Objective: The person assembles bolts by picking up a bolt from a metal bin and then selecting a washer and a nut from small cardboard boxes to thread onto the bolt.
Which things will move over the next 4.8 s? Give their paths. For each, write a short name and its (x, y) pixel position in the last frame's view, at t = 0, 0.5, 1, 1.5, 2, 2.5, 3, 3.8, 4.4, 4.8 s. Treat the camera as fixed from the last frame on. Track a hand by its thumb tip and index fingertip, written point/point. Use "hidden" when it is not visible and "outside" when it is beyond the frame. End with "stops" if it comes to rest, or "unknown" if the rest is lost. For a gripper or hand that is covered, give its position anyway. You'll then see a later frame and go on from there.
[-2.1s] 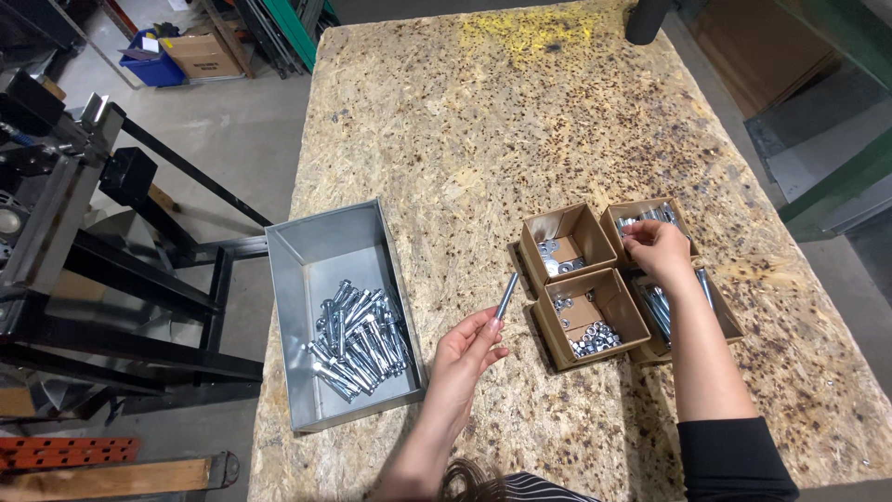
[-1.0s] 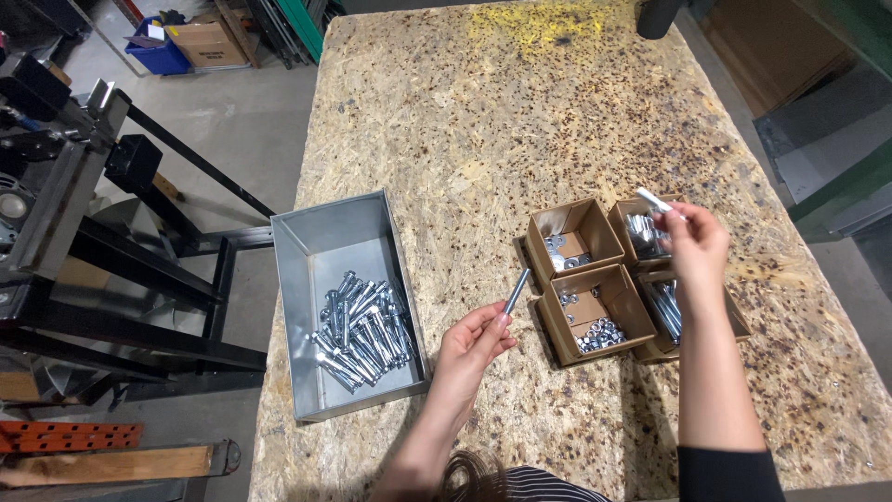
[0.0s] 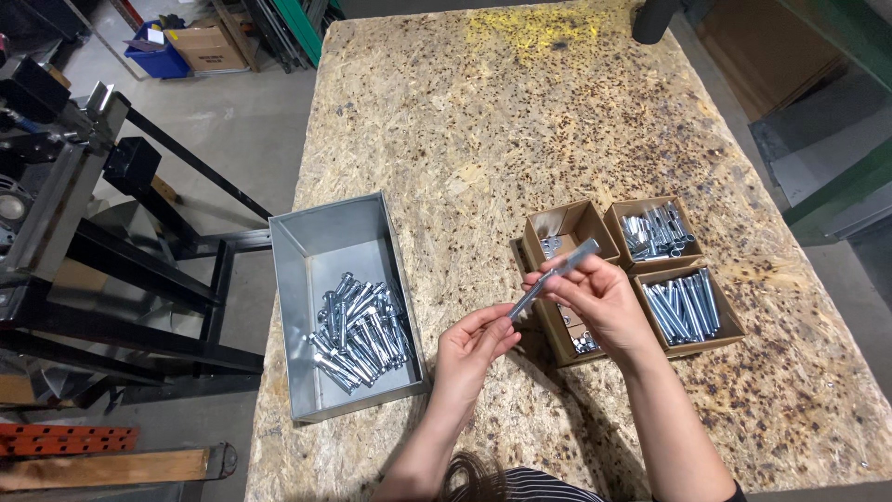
steel bolt: (525, 300) (508, 303) (491, 291) (490, 289) (492, 292) (512, 298) stops
metal sleeve: (571, 259) (513, 296) (491, 287) (492, 286) (494, 287) (513, 295) stops
flat steel washer: hidden hidden hidden hidden (546, 225) (519, 267) (528, 269) (523, 281) stops
left hand: (509, 328)/(512, 306) (501, 325)/(502, 306) (490, 317)/(499, 303) (488, 319)/(494, 305) (489, 316)/(496, 304) (505, 322)/(513, 310) (505, 327)/(510, 313) stops
right hand: (547, 286)/(542, 270) (504, 324)/(486, 313) (569, 242)/(559, 235) (561, 252)/(555, 244) (547, 235)/(544, 235) (528, 278)/(522, 264) (532, 280)/(531, 267) (578, 333)/(583, 307) (591, 330)/(580, 306) (581, 335)/(561, 315)

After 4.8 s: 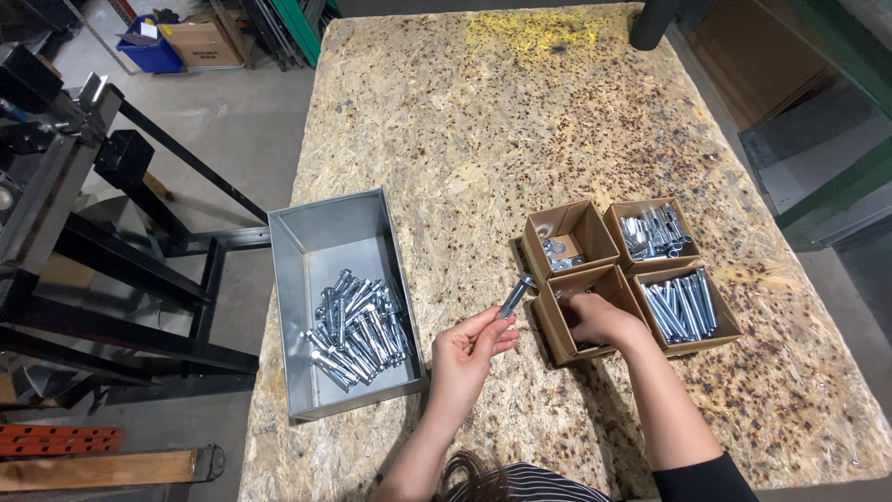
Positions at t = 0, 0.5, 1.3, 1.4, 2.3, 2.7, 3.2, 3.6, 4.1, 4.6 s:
steel bolt: (513, 298) (512, 301) (515, 307) (516, 306) (514, 310) (507, 302) (433, 293) (432, 289) (459, 292) (494, 302)
metal sleeve: (514, 297) (512, 300) (515, 306) (516, 306) (514, 310) (507, 302) (433, 293) (432, 289) (459, 292) (494, 302)
flat steel washer: (527, 280) (527, 285) (532, 292) (534, 289) (527, 289) (523, 289) (440, 275) (439, 272) (469, 276) (513, 289)
steel hex nut: hidden hidden (539, 285) (540, 284) (527, 276) hidden hidden hidden (499, 279) (520, 285)
left hand: (502, 329)/(500, 304) (499, 330)/(497, 305) (499, 330)/(502, 313) (499, 330)/(500, 313) (500, 331)/(501, 314) (491, 332)/(493, 312) (431, 323)/(427, 299) (424, 314)/(422, 295) (448, 319)/(446, 298) (474, 329)/(477, 309)
right hand: (579, 336)/(560, 315) (576, 316)/(565, 290) (535, 288)/(537, 300) (538, 291)/(536, 288) (532, 289)/(538, 294) (542, 288)/(529, 284) (526, 274)/(521, 269) (435, 361)/(427, 338) (492, 292)/(489, 276) (522, 292)/(513, 277)

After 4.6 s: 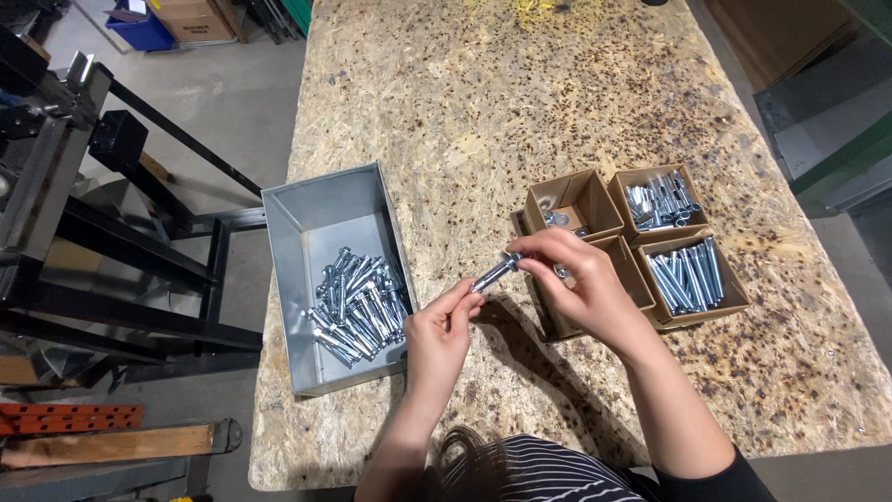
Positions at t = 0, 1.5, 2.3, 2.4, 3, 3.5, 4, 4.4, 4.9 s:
steel bolt: (492, 275) (504, 281) (503, 282) (501, 281) (500, 283) (381, 262) (350, 300) hidden hidden
metal sleeve: (492, 275) (503, 281) (502, 282) (499, 281) (500, 283) (381, 262) hidden hidden hidden
steel hex nut: (517, 257) (534, 267) (529, 271) (528, 269) (526, 269) (388, 240) hidden hidden hidden
left hand: (473, 302)/(475, 282) (480, 310)/(482, 288) (479, 311)/(481, 290) (477, 311)/(479, 289) (480, 310)/(482, 289) (389, 289)/(387, 279) (364, 310)/(348, 307) (435, 284)/(431, 263) (495, 304)/(495, 283)
right hand: (520, 263)/(511, 248) (536, 266)/(538, 276) (533, 270)/(536, 282) (535, 260)/(534, 276) (521, 270)/(527, 278) (536, 286)/(543, 297) (545, 285)/(546, 295) (656, 268)/(674, 261) (658, 276)/(665, 279)

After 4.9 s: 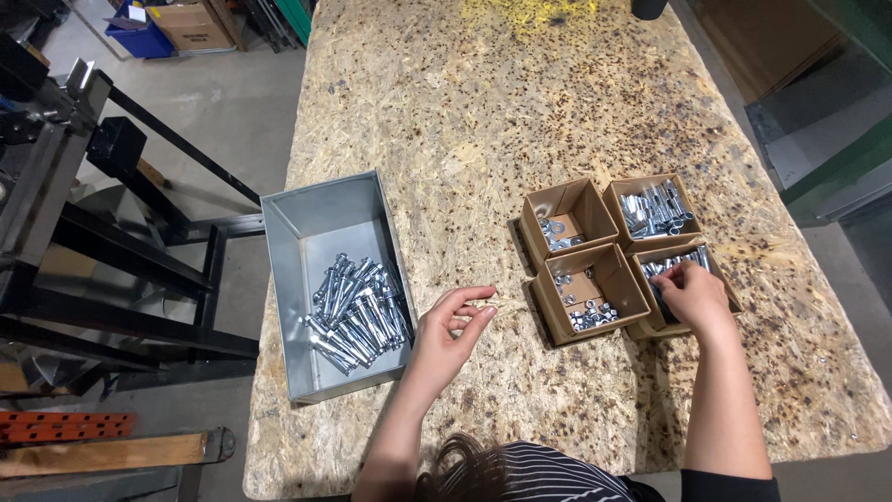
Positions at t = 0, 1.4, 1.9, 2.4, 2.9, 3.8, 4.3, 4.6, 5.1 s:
steel bolt: hidden (496, 272) (498, 270) (499, 276) (495, 278) (473, 267) (490, 267) (499, 272) (499, 274)
metal sleeve: hidden hidden (545, 236) (547, 245) (504, 272) (475, 265) (491, 266) (500, 271) (501, 273)
flat steel washer: hidden hidden hidden hidden hidden hidden (542, 217) (522, 250) (522, 256)
left hand: (493, 311)/(492, 290) (474, 300)/(471, 284) (475, 298)/(471, 280) (475, 297)/(471, 281) (475, 299)/(473, 283) (452, 292)/(452, 277) (468, 295)/(466, 281) (477, 298)/(475, 283) (474, 299)/(472, 284)
right hand: (653, 284)/(660, 286) (638, 221)/(636, 211) (571, 233)/(560, 220) (575, 234)/(563, 224) (520, 280)/(507, 259) (552, 232)/(550, 228) (543, 231)/(546, 224) (528, 262)/(527, 249) (565, 289)/(573, 278)

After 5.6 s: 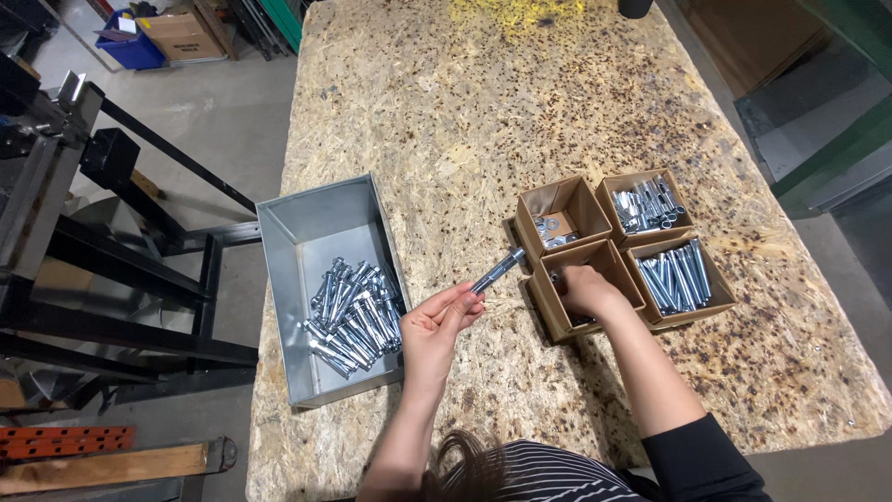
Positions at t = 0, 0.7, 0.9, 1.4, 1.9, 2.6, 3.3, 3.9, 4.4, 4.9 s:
steel bolt: (496, 273) (499, 273) (498, 272) (504, 279) (503, 281) (499, 283) (495, 285) (499, 287) (491, 281) (471, 287)
metal sleeve: (496, 272) (499, 273) (498, 272) (504, 279) (503, 281) (499, 283) (495, 285) (499, 287) (491, 281) (471, 287)
flat steel washer: (520, 255) (523, 257) (521, 255) (529, 265) (529, 267) (525, 272) (522, 275) (527, 280) (508, 278) (490, 277)
steel hex nut: hidden hidden hidden (536, 260) (537, 262) (533, 271) (529, 273) (532, 278) (522, 268) (495, 274)
right hand: (558, 302)/(564, 296) (575, 293)/(572, 289) (565, 296)/(571, 284) (540, 272)/(525, 249) (540, 278)/(526, 253) (545, 254)/(545, 283) (551, 251)/(537, 284) (530, 277)/(523, 274) (522, 271)/(519, 277) (503, 283)/(497, 279)

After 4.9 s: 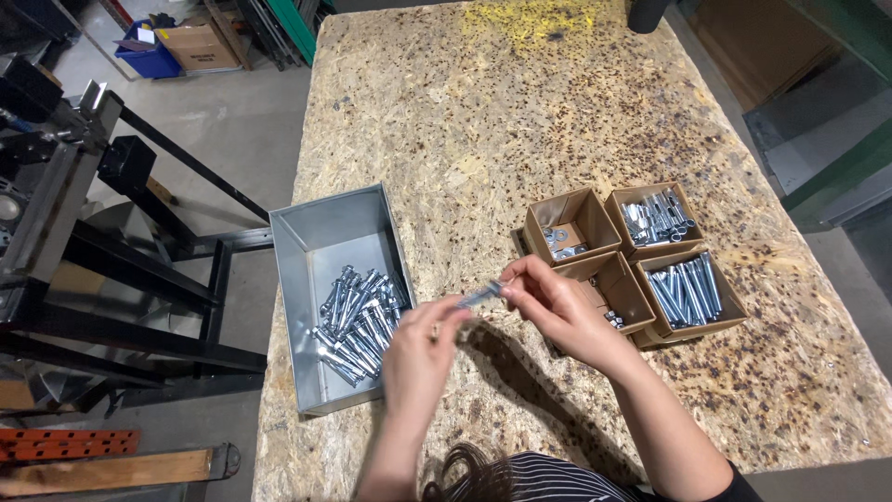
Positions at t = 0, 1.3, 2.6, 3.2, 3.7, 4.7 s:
steel bolt: hidden hidden (553, 297) (499, 278) (487, 274) (492, 275)
left hand: (462, 317)/(463, 298) (424, 298)/(407, 268) (507, 316)/(501, 291) (476, 303)/(475, 289) (464, 299)/(463, 288) (469, 302)/(467, 286)
right hand: (508, 294)/(502, 290) (659, 281)/(682, 275) (567, 297)/(545, 288) (629, 215)/(638, 200) (644, 214)/(649, 203) (577, 234)/(597, 224)

